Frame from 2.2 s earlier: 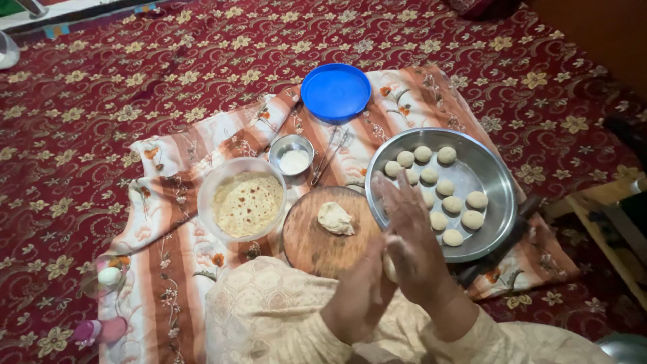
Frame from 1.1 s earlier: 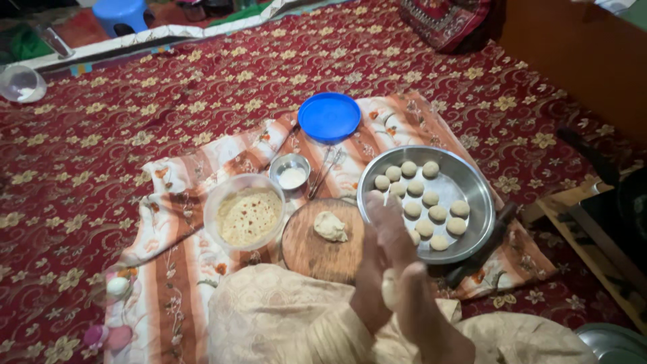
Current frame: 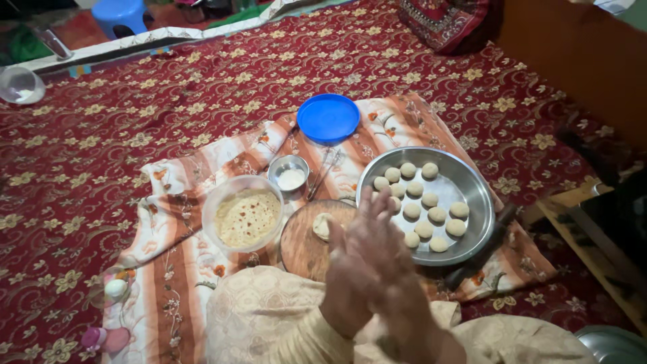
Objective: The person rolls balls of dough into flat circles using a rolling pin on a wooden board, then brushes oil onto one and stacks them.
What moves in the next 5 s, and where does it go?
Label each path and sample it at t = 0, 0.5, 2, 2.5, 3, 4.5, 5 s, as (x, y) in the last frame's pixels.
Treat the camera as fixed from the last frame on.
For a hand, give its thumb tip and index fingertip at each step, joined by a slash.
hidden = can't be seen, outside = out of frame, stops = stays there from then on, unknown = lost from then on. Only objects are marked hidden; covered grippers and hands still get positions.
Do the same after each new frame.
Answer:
left hand: (338, 230)/(375, 203) (328, 222)/(371, 197) (364, 239)/(381, 218) (334, 224)/(382, 212) (336, 225)/(371, 202) (340, 228)/(374, 213) (364, 246)/(384, 207)
right hand: (368, 300)/(350, 239) (370, 300)/(349, 232) (363, 269)/(351, 209) (359, 277)/(345, 212) (343, 295)/(321, 231) (343, 294)/(340, 237) (371, 305)/(339, 240)

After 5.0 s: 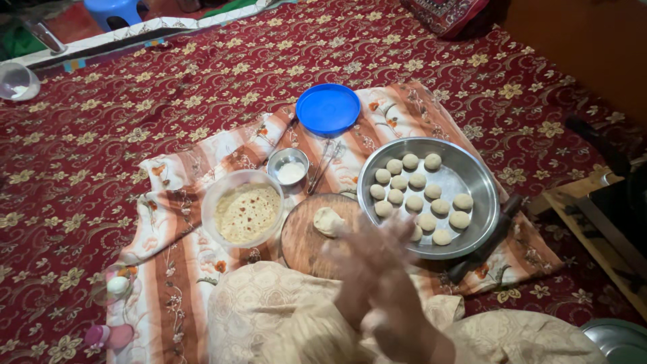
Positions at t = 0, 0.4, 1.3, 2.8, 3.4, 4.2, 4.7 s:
round dough ball: hidden hidden hidden (436, 190) (451, 172) stops
left hand: (364, 248)/(385, 208) (340, 220)/(380, 198) (332, 223)/(376, 204) (321, 226)/(340, 224) (337, 224)/(350, 222) (292, 223)/(292, 218) (305, 217)/(310, 214)
right hand: (370, 312)/(338, 243) (350, 324)/(324, 252) (342, 291)/(318, 242) (430, 194)/(437, 184) (449, 176)/(453, 164) (321, 242)/(331, 209) (335, 233)/(340, 224)

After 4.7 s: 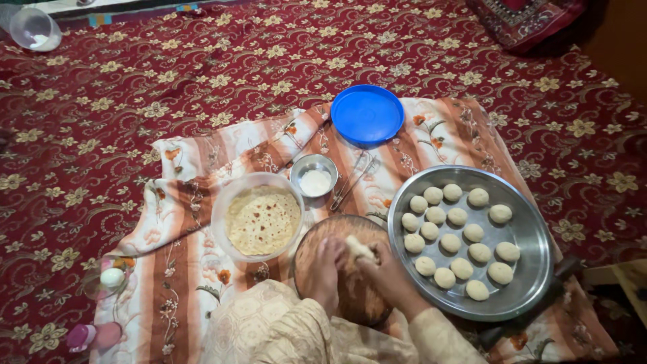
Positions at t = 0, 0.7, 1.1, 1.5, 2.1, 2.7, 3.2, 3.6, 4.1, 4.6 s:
rough lump of dough: (360, 249) (367, 270) (364, 256) (358, 240) (353, 260) (373, 284) stops
round dough ball: hidden hidden (375, 284) (383, 288) (390, 262) (418, 326) outside outside outside outside
left hand: (330, 240)/(334, 234) (386, 270)/(375, 253) (383, 257)/(376, 251) (382, 240)/(365, 239) (351, 232)/(361, 236) (419, 282)/(417, 228) (454, 327)/(440, 218) (508, 357)/(484, 278) outside (471, 348)/(591, 315)
right hand: (360, 262)/(366, 251) (383, 270)/(366, 267) (382, 274)/(373, 278) (394, 281)/(379, 280) (435, 275)/(392, 258) outside/(451, 270) outside/(467, 294) outside/(474, 297) outside/(521, 292) outside

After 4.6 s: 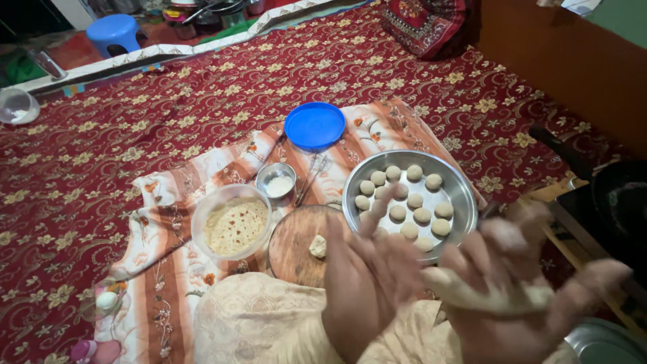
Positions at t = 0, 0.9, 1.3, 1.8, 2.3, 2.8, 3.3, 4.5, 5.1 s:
round dough ball: (487, 295) hidden hidden hidden hidden (421, 273) hidden hidden (378, 278)
left hand: (350, 236)/(419, 200) (417, 244)/(421, 196) (490, 303)/(476, 253) (529, 278)/(494, 190) (487, 329)/(473, 250) (463, 260)/(475, 244) (380, 232)/(416, 202) (381, 244)/(419, 227) (342, 220)/(386, 210)
right hand: (621, 271)/(514, 219) (448, 289)/(397, 256) (476, 250)/(432, 216) (458, 259)/(423, 212) (514, 267)/(452, 206) (528, 252)/(457, 212) (412, 300)/(409, 246) (394, 313)/(405, 232) (402, 311)/(375, 239)

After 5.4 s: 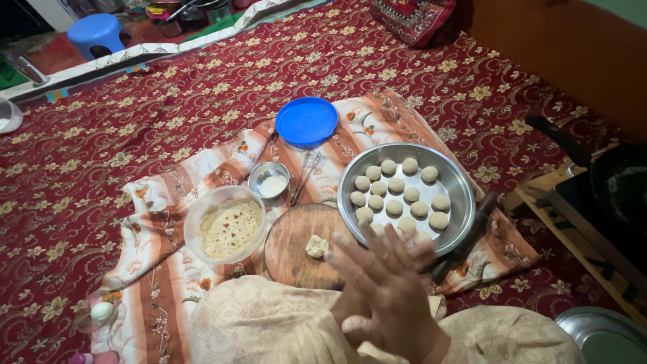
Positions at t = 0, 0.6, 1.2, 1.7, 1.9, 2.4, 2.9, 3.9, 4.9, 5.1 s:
round dough ball: (372, 273) (384, 276) (397, 279) (374, 297) (358, 319) (379, 309) (390, 301) (403, 301) (399, 306) (387, 306)
left hand: (373, 243)/(410, 225) (332, 316)/(334, 239) (357, 239)/(412, 219) (336, 234)/(394, 212) (334, 232)/(374, 203) (401, 262)/(396, 211) (352, 248)/(379, 209) (370, 256)/(389, 208) (359, 259)/(388, 207) (335, 246)/(364, 198)
right hand: (348, 319)/(335, 249) (361, 318)/(339, 237) (371, 285)/(352, 239) (370, 294)/(348, 221) (330, 334)/(312, 257) (379, 279)/(369, 238) (497, 298)/(419, 203) (520, 314)/(446, 207) (461, 309)/(401, 211) (466, 341)/(407, 231)

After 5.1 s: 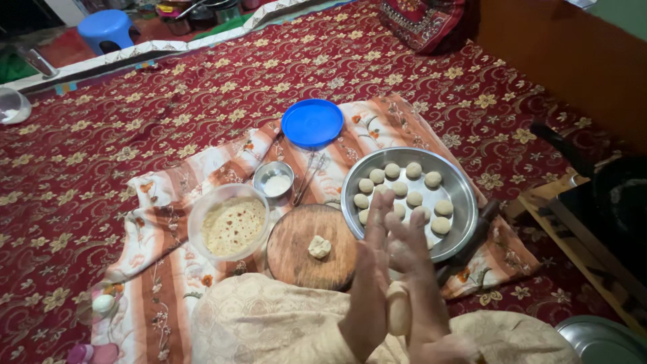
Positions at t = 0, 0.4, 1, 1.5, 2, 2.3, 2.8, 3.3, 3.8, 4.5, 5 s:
round dough ball: (398, 308) (395, 307) (393, 307) (388, 293) (375, 279) (367, 269) (363, 264) (356, 261) (413, 194) (413, 183) (413, 183)
left hand: (348, 246)/(376, 201) (348, 248)/(384, 204) (365, 235)/(414, 212) (358, 236)/(404, 216) (347, 230)/(386, 214) (335, 226)/(362, 214) (335, 243)/(351, 232) (343, 244)/(359, 235) (330, 237)/(345, 233) (333, 249)/(326, 236) (342, 253)/(351, 265)
right hand: (478, 345)/(422, 235) (448, 344)/(395, 244) (415, 337)/(372, 249) (414, 291)/(365, 233) (383, 268)/(356, 227) (417, 238)/(384, 233) (373, 260)/(363, 249) (356, 271)/(353, 254) (410, 199)/(412, 194) (428, 188)/(424, 186) (335, 251)/(333, 229)

